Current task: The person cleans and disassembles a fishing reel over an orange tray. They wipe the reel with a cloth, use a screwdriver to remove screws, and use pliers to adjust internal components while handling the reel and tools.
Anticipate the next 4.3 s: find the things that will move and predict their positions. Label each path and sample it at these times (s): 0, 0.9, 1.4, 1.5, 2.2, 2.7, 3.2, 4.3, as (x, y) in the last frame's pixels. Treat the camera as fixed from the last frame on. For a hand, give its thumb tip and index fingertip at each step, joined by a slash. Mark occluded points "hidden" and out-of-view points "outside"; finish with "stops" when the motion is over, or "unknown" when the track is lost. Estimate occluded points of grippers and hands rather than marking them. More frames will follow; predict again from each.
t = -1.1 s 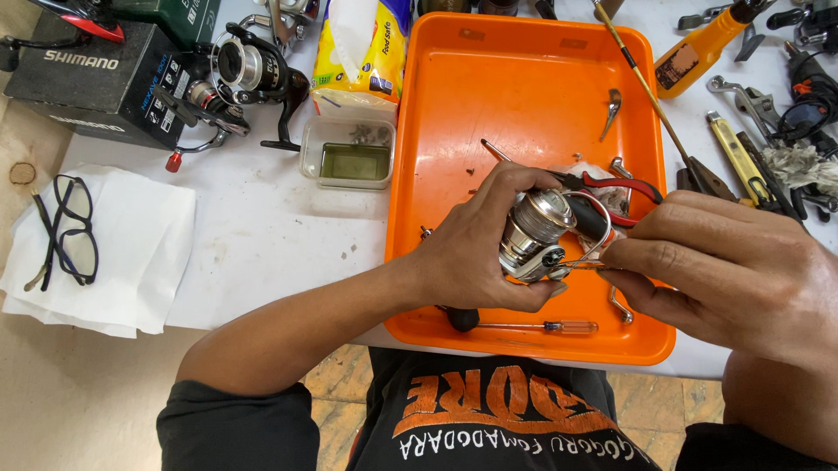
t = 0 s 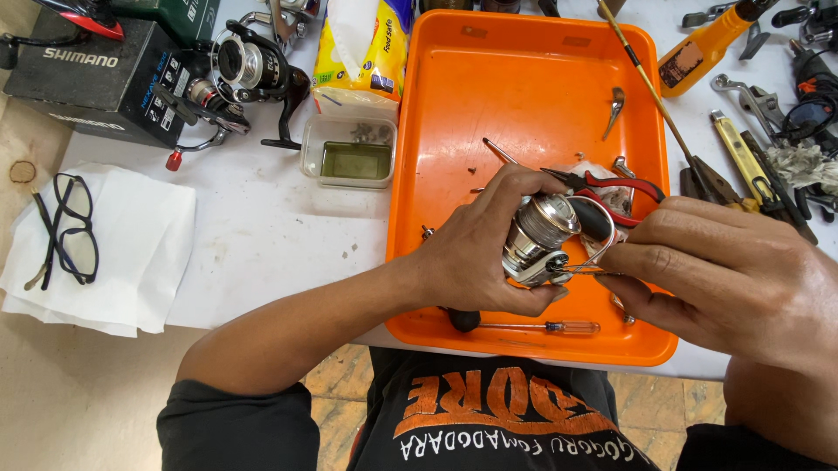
silver spinning fishing reel: (538, 239) (534, 233) (533, 236) (531, 232) (523, 220) (513, 207) (527, 222) (540, 222)
thin metal tweezers: (597, 270) (617, 264) (626, 271) (635, 270) (706, 191) (582, 222) (599, 212) (508, 143)
left hand: (553, 293)/(562, 191) (553, 287)/(554, 185) (553, 287)/(556, 184) (553, 284)/(549, 180) (548, 279)/(548, 171) (532, 259)/(540, 166) (542, 282)/(563, 178) (552, 235)/(546, 211)
right hand: (606, 277)/(601, 257) (618, 269)/(623, 247) (619, 272)/(627, 250) (619, 266)/(632, 248) (659, 190)/(689, 173) (582, 224)/(567, 215) (604, 219)/(621, 194) (522, 151)/(525, 143)

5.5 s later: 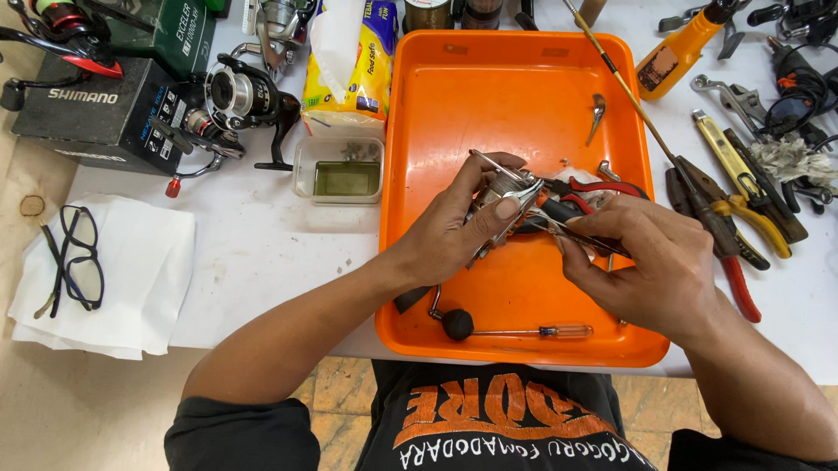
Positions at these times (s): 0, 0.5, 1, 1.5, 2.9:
left hand: (511, 202)/(519, 175) (511, 202)/(523, 180) (512, 202)/(526, 185) (514, 204)/(529, 189) (511, 196)/(524, 196)

